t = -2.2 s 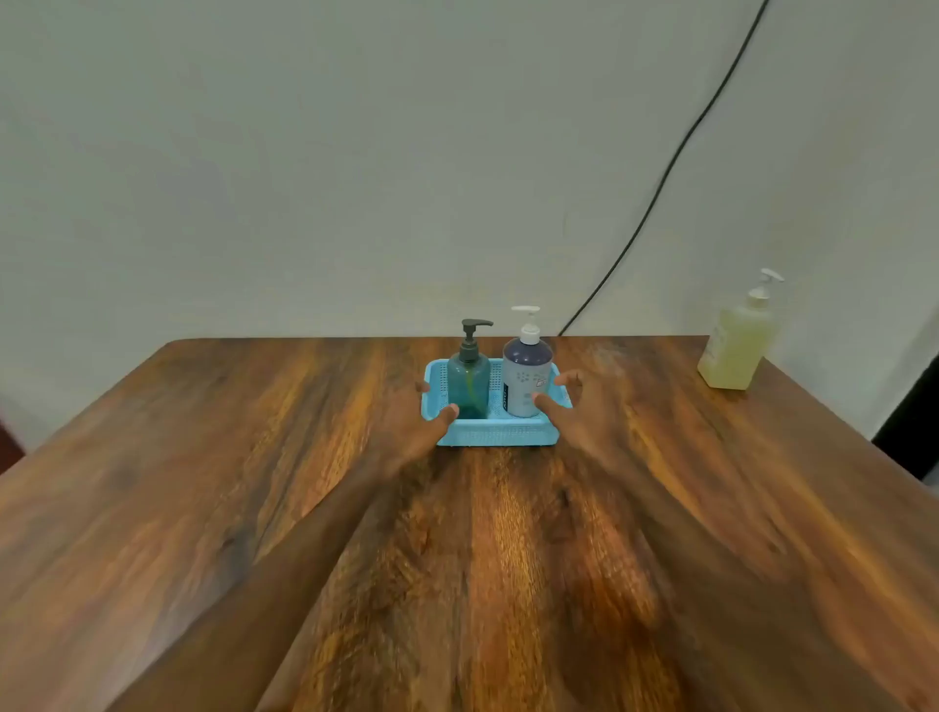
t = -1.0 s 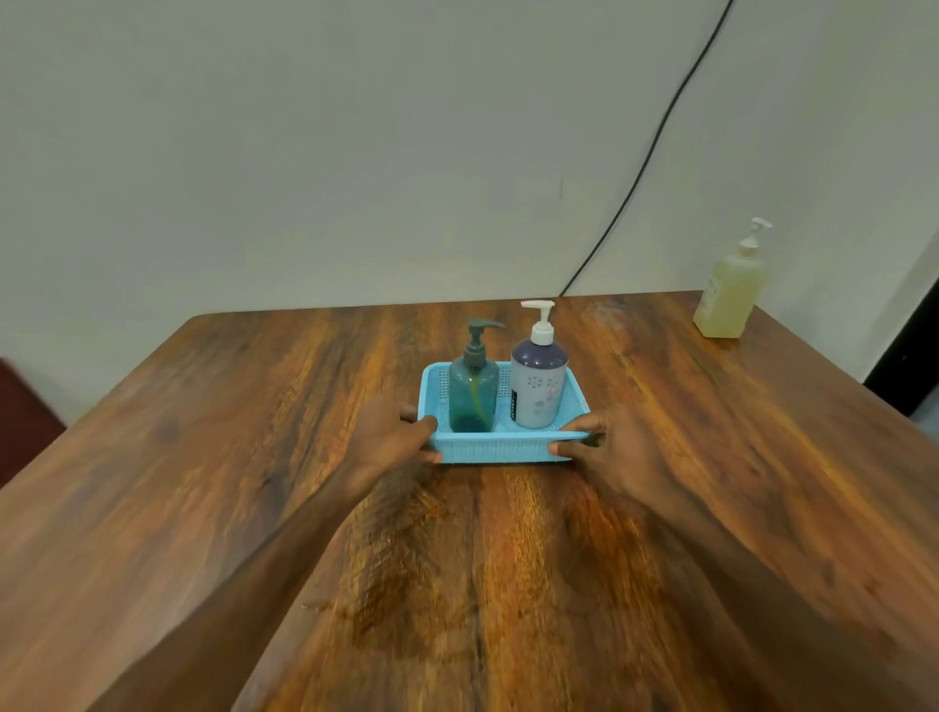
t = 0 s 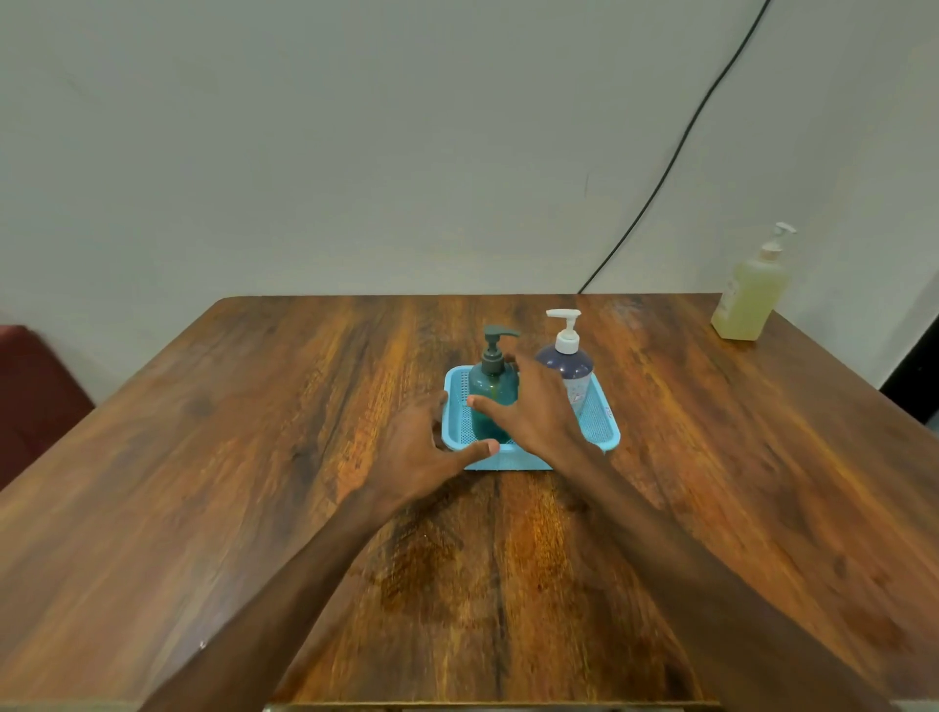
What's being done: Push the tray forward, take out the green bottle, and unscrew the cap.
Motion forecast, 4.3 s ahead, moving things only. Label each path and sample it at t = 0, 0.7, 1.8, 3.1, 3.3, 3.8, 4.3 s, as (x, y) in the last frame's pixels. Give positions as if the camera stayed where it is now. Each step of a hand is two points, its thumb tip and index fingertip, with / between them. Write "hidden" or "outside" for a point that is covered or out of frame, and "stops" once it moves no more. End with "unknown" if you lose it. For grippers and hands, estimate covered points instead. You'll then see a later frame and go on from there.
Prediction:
dark green bottle: (493, 401) (576, 400) (679, 511) stops
green pump cap with yellow tube: (493, 346) (599, 330) (698, 447) stops
left hand: (498, 439)/(470, 409) (502, 430)/(483, 392) (704, 466)/(703, 438) (688, 477)/(687, 441) (729, 479)/(677, 452) (670, 474)/(687, 437) (755, 477)/(700, 426)
right hand: (467, 397)/(498, 360) (554, 401)/(587, 349) (656, 520)/(691, 448) (657, 524)/(691, 450) (658, 523)/(686, 458) (655, 524)/(688, 454) (662, 523)/(685, 464)

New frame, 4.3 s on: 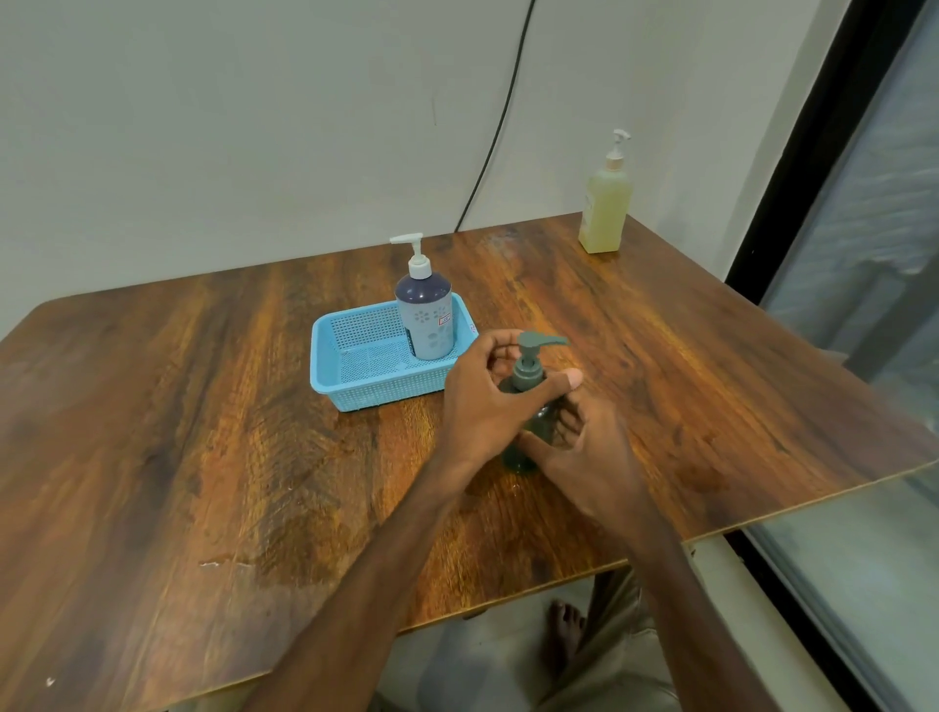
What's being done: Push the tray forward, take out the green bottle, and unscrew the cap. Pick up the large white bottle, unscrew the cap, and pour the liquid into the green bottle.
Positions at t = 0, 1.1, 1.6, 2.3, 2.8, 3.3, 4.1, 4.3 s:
dark green bottle: (527, 426) (522, 424) (525, 425) (522, 423) (523, 422) (526, 422) (548, 411) (555, 409)
green pump cap with yellow tube: (530, 357) (527, 357) (530, 346) (476, 270) (468, 316) (472, 414) (466, 414) (482, 404)
left hand: (578, 375)/(534, 338) (532, 383)/(529, 350) (543, 369)/(531, 335) (490, 273)/(483, 271) (475, 319)/(474, 340) (478, 417)/(465, 423) (491, 399)/(493, 380) (504, 380)/(512, 362)
right hand: (512, 436)/(531, 377) (508, 435)/(531, 361) (502, 436)/(527, 371) (502, 437)/(529, 365) (505, 438)/(534, 366) (504, 438)/(536, 364) (523, 424)/(552, 354) (529, 419)/(560, 353)

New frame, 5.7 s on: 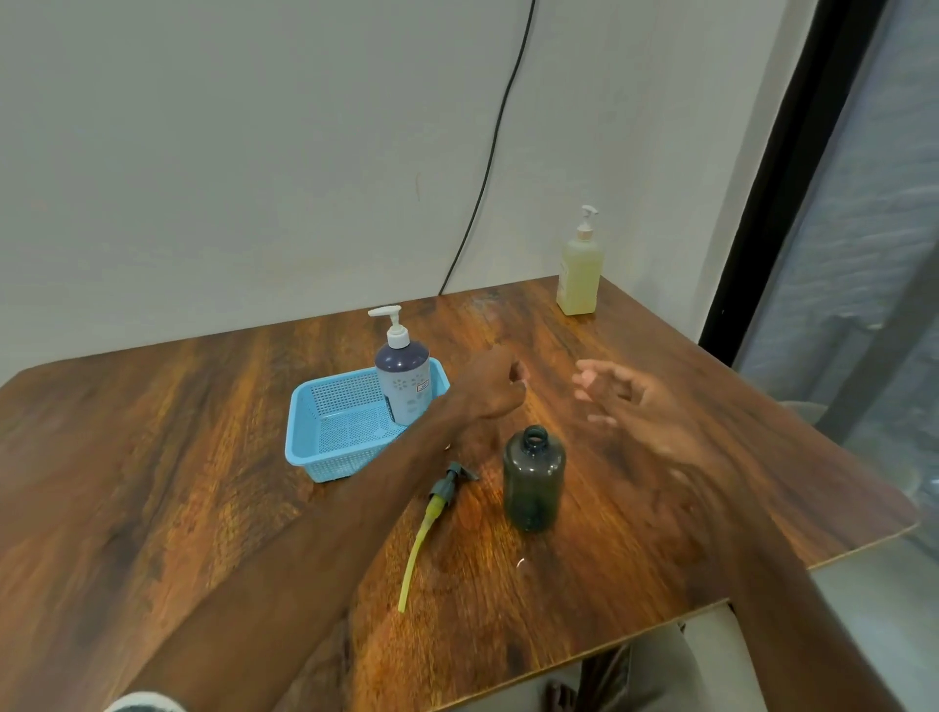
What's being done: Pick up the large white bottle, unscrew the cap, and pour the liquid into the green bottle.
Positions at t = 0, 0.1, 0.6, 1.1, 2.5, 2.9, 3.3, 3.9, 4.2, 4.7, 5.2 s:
large translucent white bottle: (580, 276) (580, 276) (580, 276) (579, 273) (624, 443) (635, 456) (627, 447) (636, 452) (638, 451) (633, 452) (633, 443)
white pump cap with tube: (585, 220) (585, 220) (585, 220) (584, 218) (640, 362) (655, 382) (644, 364) (644, 373) (638, 372) (636, 371) (645, 361)
left hand: (519, 386)/(521, 383) (520, 402)/(522, 393) (539, 381)/(532, 355) (538, 385)/(534, 355) (528, 354)/(534, 359) (661, 416)/(649, 374) (650, 379)/(641, 375) (661, 379)/(642, 379) (673, 370)/(624, 369) (640, 389)/(644, 363) (629, 387)/(634, 369)
right hand: (579, 384)/(576, 368) (579, 363)/(577, 361) (558, 315)/(590, 298) (560, 279)/(597, 272) (601, 466)/(649, 418) (605, 471)/(643, 435) (599, 446)/(650, 387) (600, 439)/(646, 396) (601, 438)/(647, 399) (604, 436)/(642, 397) (593, 442)/(641, 390)

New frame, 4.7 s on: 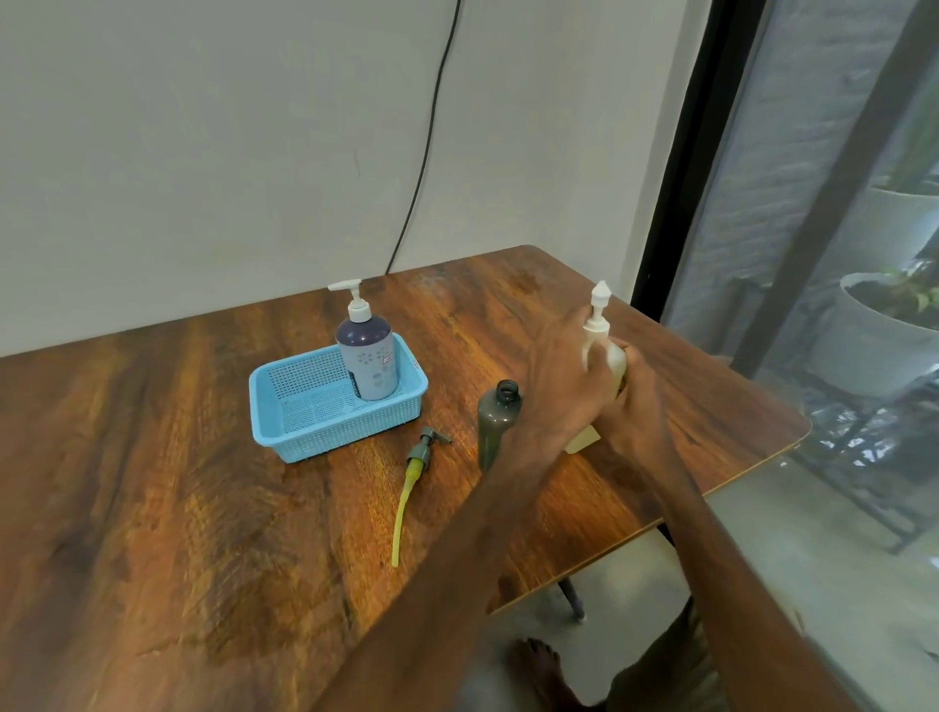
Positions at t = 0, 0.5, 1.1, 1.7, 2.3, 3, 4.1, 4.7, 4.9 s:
white pump cap with tube: (599, 313) (595, 310) (596, 311) (599, 310) (597, 310) (595, 304) (549, 197) (477, 258) (497, 306)
left hand: (596, 336)/(597, 314) (585, 337)/(588, 321) (605, 333)/(599, 318) (636, 305)/(608, 344) (624, 330)/(587, 315) (610, 318)/(588, 290) (554, 182)/(553, 187) (471, 246)/(471, 256) (493, 296)/(490, 300)

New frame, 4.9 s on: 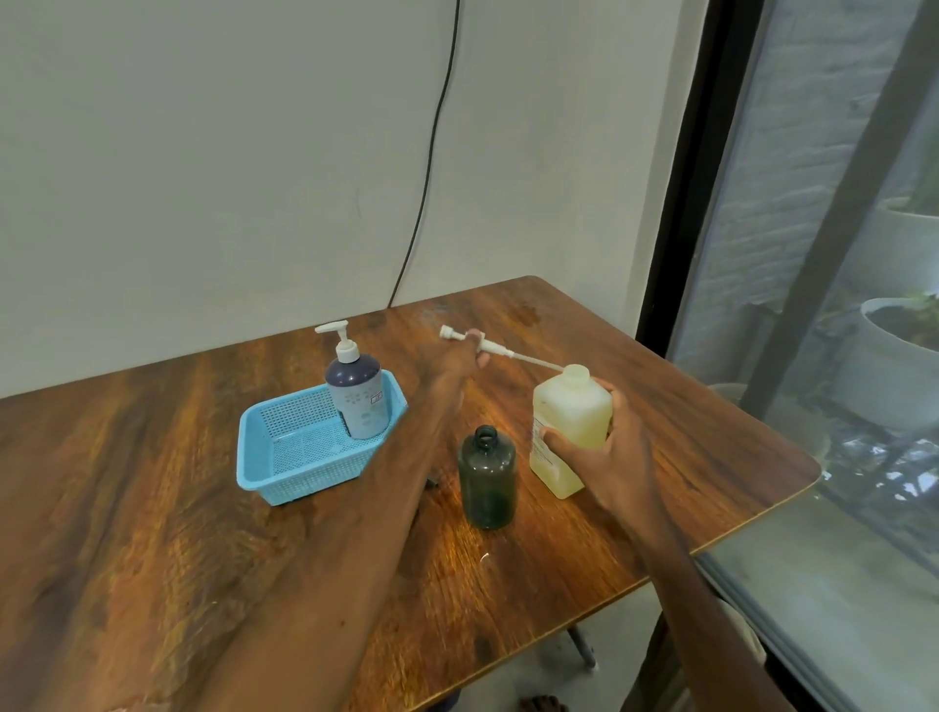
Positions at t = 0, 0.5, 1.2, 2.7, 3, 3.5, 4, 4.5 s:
dark green bottle: (487, 479) (487, 479) (487, 479) (463, 484) (457, 468) (452, 474) (452, 475) (455, 467)
large translucent white bottle: (569, 432) (572, 433) (571, 430) (570, 463) (565, 458) (564, 453) (564, 451) (560, 446)
white pump cap with tube: (486, 345) (485, 401) (425, 429) stops
left hand: (482, 336)/(479, 339) (486, 388)/(468, 398) (475, 365)/(476, 404) (504, 494)/(480, 425) (501, 478)/(479, 409) (503, 487)/(488, 411) (501, 490)/(486, 413) (499, 481)/(481, 409)
right hand: (541, 436)/(595, 380) (545, 437)/(600, 382) (543, 433)/(600, 379) (542, 479)/(576, 407) (534, 483)/(561, 409) (542, 496)/(551, 417) (546, 496)/(552, 413) (546, 490)/(550, 406)

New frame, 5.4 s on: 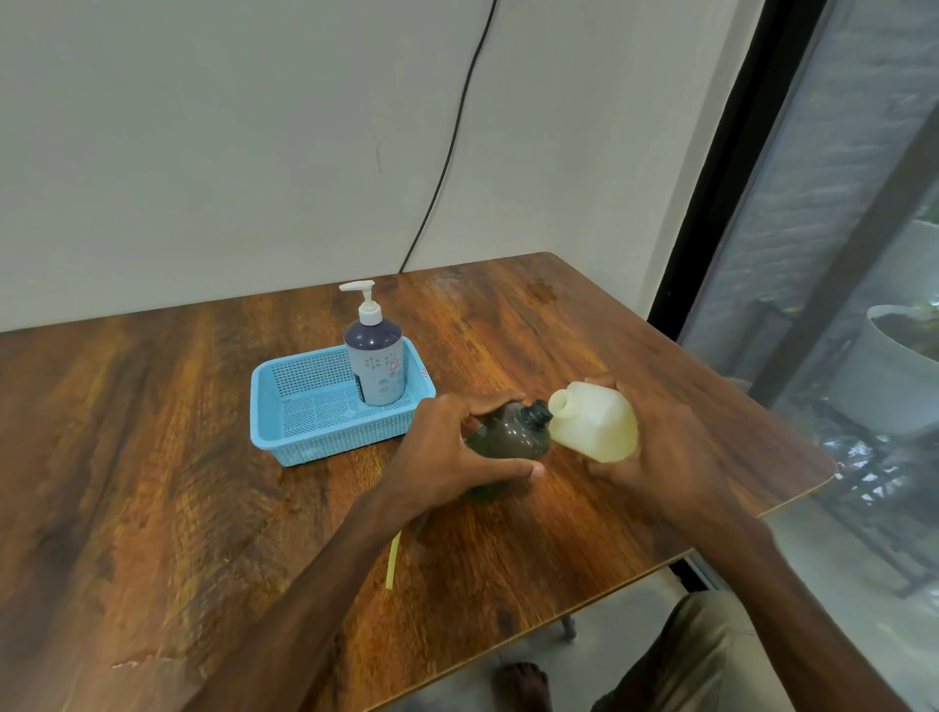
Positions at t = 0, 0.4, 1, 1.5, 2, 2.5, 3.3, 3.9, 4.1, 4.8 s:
large translucent white bottle: (596, 426) (590, 412) (586, 411) (578, 410) (575, 412) (572, 411) stops
left hand: (539, 465)/(516, 392) (537, 460)/(511, 389) (540, 466)/(513, 390) (531, 464)/(509, 393) (530, 466)/(508, 394) (527, 466)/(501, 395) (525, 469)/(501, 395) stops
right hand: (580, 463)/(594, 382) (579, 446)/(584, 368) (581, 444)/(580, 373) (571, 438)/(572, 369) (568, 439)/(568, 377) (565, 438)/(562, 368) (565, 441)/(564, 368) (567, 440)/(559, 365) stops

